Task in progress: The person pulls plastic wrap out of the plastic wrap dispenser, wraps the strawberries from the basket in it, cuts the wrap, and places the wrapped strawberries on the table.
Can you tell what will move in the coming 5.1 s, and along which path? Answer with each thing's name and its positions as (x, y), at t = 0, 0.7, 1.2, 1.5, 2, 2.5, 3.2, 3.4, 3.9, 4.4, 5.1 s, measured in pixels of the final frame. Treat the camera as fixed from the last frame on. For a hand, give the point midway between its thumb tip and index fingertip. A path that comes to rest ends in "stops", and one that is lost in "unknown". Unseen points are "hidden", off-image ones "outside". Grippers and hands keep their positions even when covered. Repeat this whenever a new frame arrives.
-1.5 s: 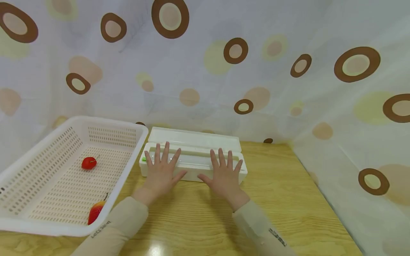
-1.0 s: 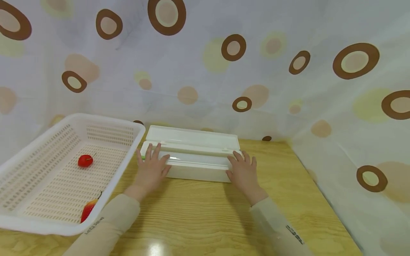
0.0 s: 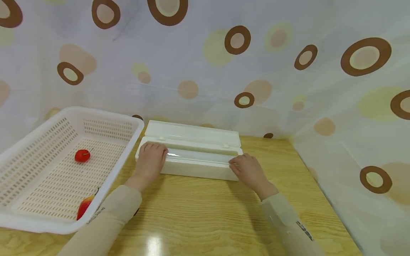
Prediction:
clear plastic wrap sheet: (195, 157) (195, 156) (198, 153) (199, 151) (198, 147) (199, 142) (201, 135) (202, 134) (204, 136) (201, 160) (193, 190)
left hand: (173, 151) (174, 144) (174, 144) (171, 140) (168, 136) (170, 125) (171, 110) (171, 107) (167, 116) (156, 156) (147, 213)
right hand: (233, 164) (233, 161) (235, 149) (236, 146) (238, 140) (242, 133) (252, 119) (256, 116) (263, 120) (264, 154) (248, 206)

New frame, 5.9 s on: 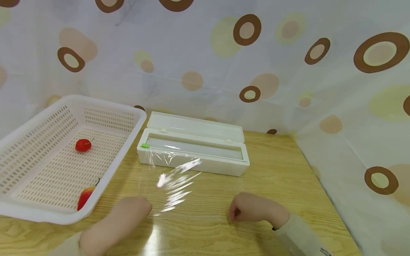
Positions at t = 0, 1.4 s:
left hand: (148, 211) (158, 228)

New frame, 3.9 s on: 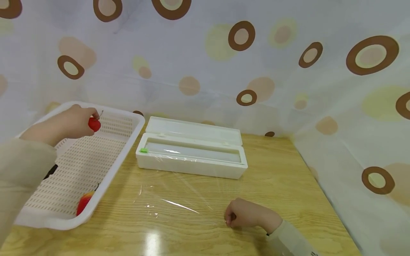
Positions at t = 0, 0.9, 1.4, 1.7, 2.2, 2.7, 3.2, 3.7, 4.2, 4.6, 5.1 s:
small red strawberry: (94, 124) (190, 179) (195, 194) (192, 197) stops
clear plastic wrap sheet: (188, 193) (194, 194) (201, 194) (201, 194) (198, 194) (198, 194) (198, 193) (197, 187) (196, 186) (196, 186) (194, 179)
left hand: (103, 127) (192, 173) (197, 189) (196, 191) (198, 205) (195, 193) (195, 200) (196, 193) (195, 195) stops
right hand: (234, 221) (235, 221) (235, 222) (234, 222) (233, 220) (233, 219) (231, 215) (231, 202) (231, 191) (237, 191) (205, 198)

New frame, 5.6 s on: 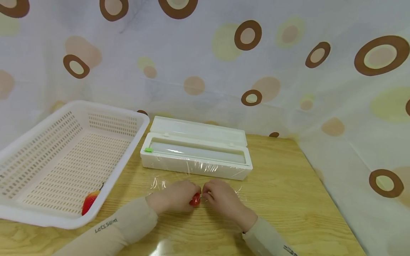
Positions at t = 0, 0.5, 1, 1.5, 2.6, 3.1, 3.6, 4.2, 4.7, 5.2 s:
small red strawberry: (195, 200) (195, 197) (194, 197) (193, 195) (194, 188) (195, 184) (197, 176) (198, 176) (199, 172) (198, 169)
clear plastic wrap sheet: (199, 179) (199, 179) (200, 180) (200, 179) (197, 174) (197, 169) stops
left hand: (199, 199) (201, 195) (199, 193) (199, 192) (194, 183) (194, 178) (193, 173) (193, 170) (194, 166) (191, 169)
right hand: (208, 192) (213, 187) (204, 202) (204, 196) (204, 191) (201, 181) (198, 177) (211, 173) (213, 172) (211, 169)

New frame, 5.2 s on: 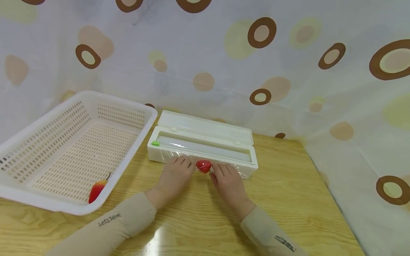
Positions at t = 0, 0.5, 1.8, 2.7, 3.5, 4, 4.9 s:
small red strawberry: (204, 166) (202, 166) (203, 169) (201, 168) (196, 173) stops
clear plastic wrap sheet: (203, 163) (203, 163) (202, 165) (201, 165) (196, 168) stops
left hand: (197, 165) (196, 166) (167, 150) (162, 150) stops
right hand: (217, 167) (217, 165) (217, 172) (214, 174) (175, 146) (165, 145) (172, 145)

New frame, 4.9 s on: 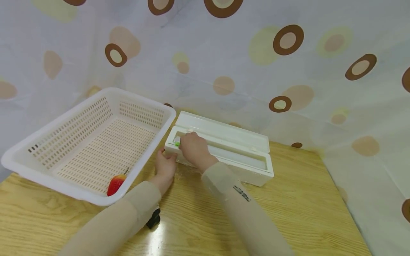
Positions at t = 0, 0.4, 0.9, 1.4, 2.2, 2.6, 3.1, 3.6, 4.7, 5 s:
green slide cutter: (177, 144) (188, 147) (198, 150) (217, 155) (240, 162) (246, 164) (248, 164) (259, 167) (265, 170) (269, 171)
right hand: (188, 146) (198, 150) (207, 152) (223, 157) (245, 164) (251, 165) (254, 166) (264, 169) (271, 171) (274, 172)

